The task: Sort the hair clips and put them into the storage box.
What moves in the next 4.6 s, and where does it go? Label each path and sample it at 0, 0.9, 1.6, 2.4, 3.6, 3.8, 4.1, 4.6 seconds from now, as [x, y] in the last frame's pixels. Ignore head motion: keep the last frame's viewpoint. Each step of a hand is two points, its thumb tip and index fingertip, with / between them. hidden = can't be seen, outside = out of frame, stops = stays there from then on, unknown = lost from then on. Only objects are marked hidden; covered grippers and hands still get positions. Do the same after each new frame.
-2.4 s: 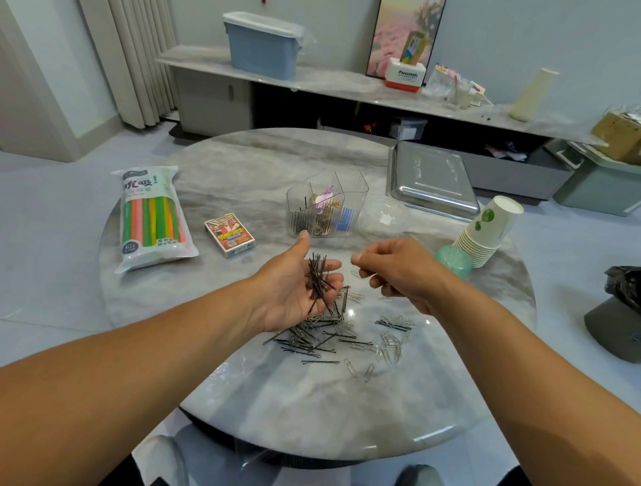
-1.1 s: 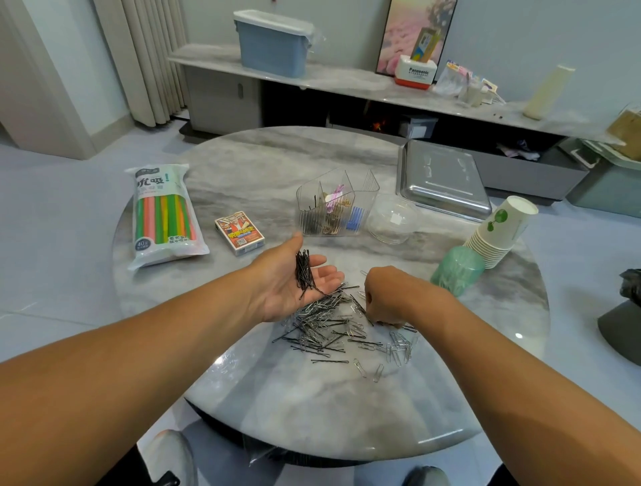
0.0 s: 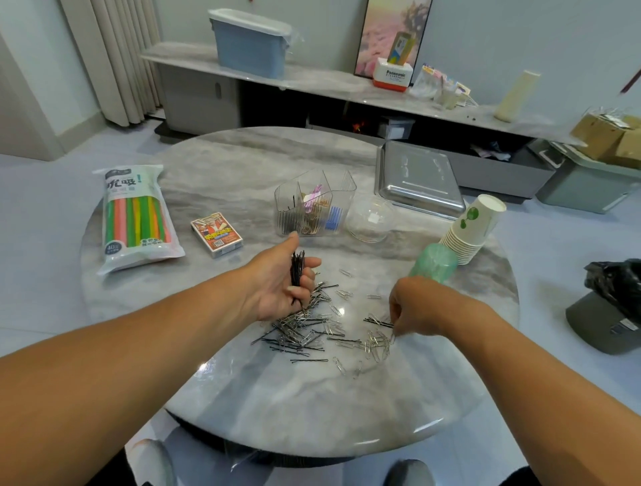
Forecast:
bunch of black hair pins: [296, 269] [296, 263] [293, 270] [312, 285] [255, 250] [257, 257] [267, 268] [294, 253]
few black hair pins: [379, 323] [368, 320] [349, 296] [322, 260] hidden hidden hidden hidden
small tangle of black hair pins: hidden hidden hidden hidden [308, 305] [312, 296] [329, 266] [310, 258]
left hand: [297, 235]/[318, 264] [293, 231]/[316, 259] [289, 237]/[313, 266] [316, 245]/[330, 276] [259, 230]/[265, 238] [258, 225]/[266, 241] [278, 238]/[280, 251] [319, 257]/[318, 262]
right hand: [404, 327]/[399, 325] [382, 314]/[377, 310] [372, 312]/[364, 289] [322, 270]/[322, 264] [318, 306]/[317, 302] [327, 303]/[335, 303] [328, 274]/[333, 276] [312, 270]/[314, 268]

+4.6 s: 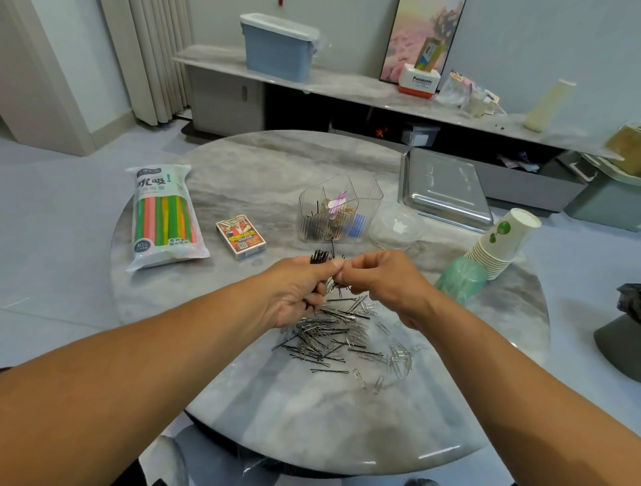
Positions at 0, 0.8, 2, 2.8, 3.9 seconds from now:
bunch of black hair pins: [319, 261] [315, 257] [324, 279] [324, 270] [317, 267]
small tangle of black hair pins: [335, 267] [332, 263] [349, 283] [352, 276] [364, 282]
left hand: [344, 265]/[342, 270] [332, 258]/[340, 265] [338, 293]/[343, 298] [341, 289]/[347, 283] [332, 284]/[337, 280]
right hand: [337, 278]/[339, 277] [349, 269]/[347, 266] [368, 267]/[363, 260] [357, 269]/[356, 263] [364, 278]/[365, 278]

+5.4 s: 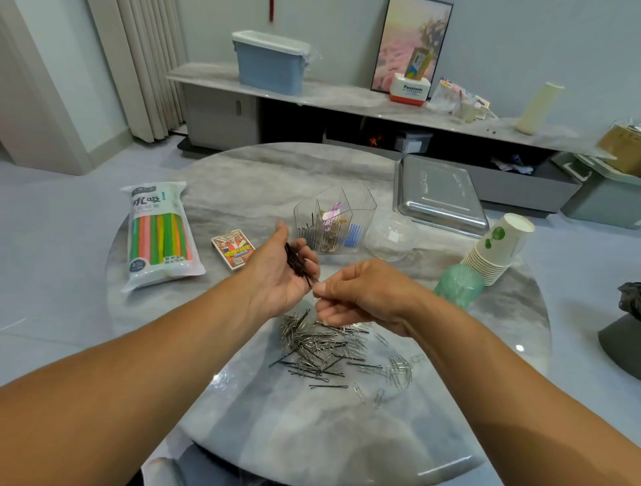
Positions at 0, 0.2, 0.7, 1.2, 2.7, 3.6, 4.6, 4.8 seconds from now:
bunch of black hair pins: [295, 261] [295, 259] [308, 259] [308, 260] [297, 210] [301, 256] [289, 268] [289, 268]
clear plastic storage box: [334, 220] [334, 220] [334, 220] [334, 220] [334, 220] [327, 245] [321, 247] [321, 247]
black hair pin pair: hidden hidden hidden hidden hidden [359, 300] [345, 312] [335, 316]
left hand: [283, 221]/[305, 241] [275, 218]/[311, 241] [289, 214]/[327, 245] [308, 221]/[329, 243] [294, 172]/[304, 205] [324, 222]/[304, 240] [270, 355]/[276, 352] [287, 340]/[287, 340]
right hand: [316, 292]/[319, 297] [310, 287]/[321, 295] [313, 300]/[341, 275] [304, 295]/[318, 238] [343, 275]/[348, 246] [365, 310]/[357, 299] [358, 316]/[353, 301] [342, 322]/[344, 317]

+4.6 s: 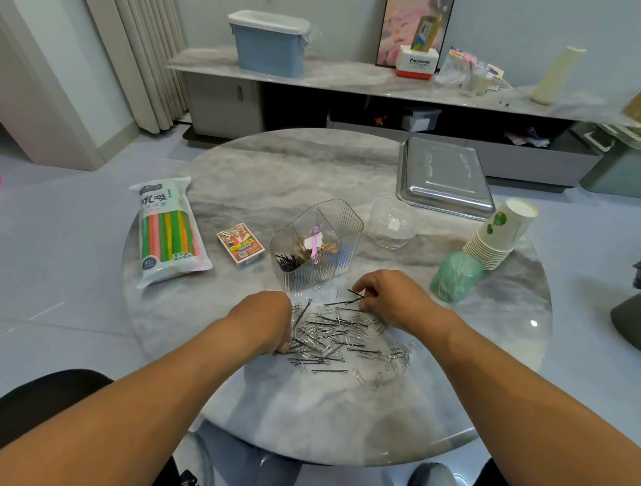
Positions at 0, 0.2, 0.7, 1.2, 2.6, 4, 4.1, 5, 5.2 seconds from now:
black hair pin pair: [346, 300] [336, 304] [351, 295] [350, 293] [346, 282] hidden hidden hidden hidden
left hand: [275, 342]/[280, 339] [290, 328]/[291, 327] [310, 311]/[306, 307] [328, 299]/[318, 295] [336, 283]/[346, 284] [317, 285]/[320, 291] [322, 297]/[320, 299] [330, 292]/[333, 289] [336, 296]/[342, 290]
right hand: [358, 304]/[353, 289] [343, 310]/[345, 305] [367, 293]/[364, 296] [358, 301]/[364, 293] [350, 296]/[356, 288] [359, 333]/[348, 310] [357, 330]/[351, 315] [378, 312]/[370, 287] [374, 306]/[366, 285]

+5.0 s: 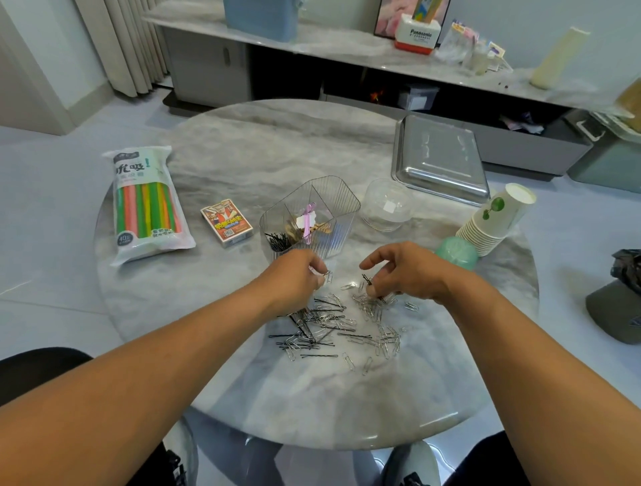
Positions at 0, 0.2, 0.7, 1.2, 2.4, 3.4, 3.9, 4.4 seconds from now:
black hair pin: [367, 280] [369, 275] [355, 276] [335, 273] hidden hidden hidden hidden
black hair pin: hidden hidden hidden hidden [338, 291] [330, 254] [339, 272] hidden
left hand: [322, 275]/[325, 272] [328, 279]/[334, 273] [330, 269]/[331, 274] [333, 263]/[341, 275] [281, 254]/[293, 268] [320, 258]/[328, 270] [335, 279]/[326, 280] [334, 242]/[329, 289]
right hand: [370, 296]/[363, 271] [367, 290]/[359, 269] [358, 261]/[356, 264] [338, 261]/[337, 261] [357, 301]/[357, 298] [347, 260]/[345, 250] [352, 273]/[347, 270] [335, 290]/[331, 277]

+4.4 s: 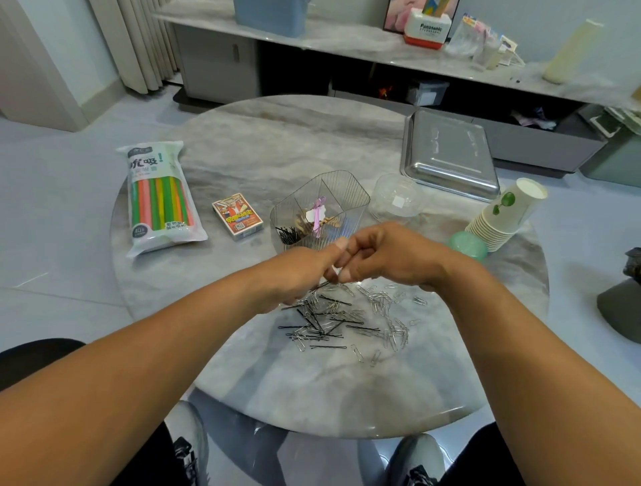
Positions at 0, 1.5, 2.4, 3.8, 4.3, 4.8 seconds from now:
left hand: [344, 235]/[338, 281] [289, 283]/[288, 287] [296, 230]/[287, 229] [301, 320]/[315, 307] [299, 298]/[293, 293] [286, 299]/[289, 286]
right hand: [345, 282]/[341, 269] [369, 301]/[374, 298] [312, 215]/[308, 221] [372, 317]/[370, 318] [386, 298]/[379, 293] [378, 311]/[373, 314]

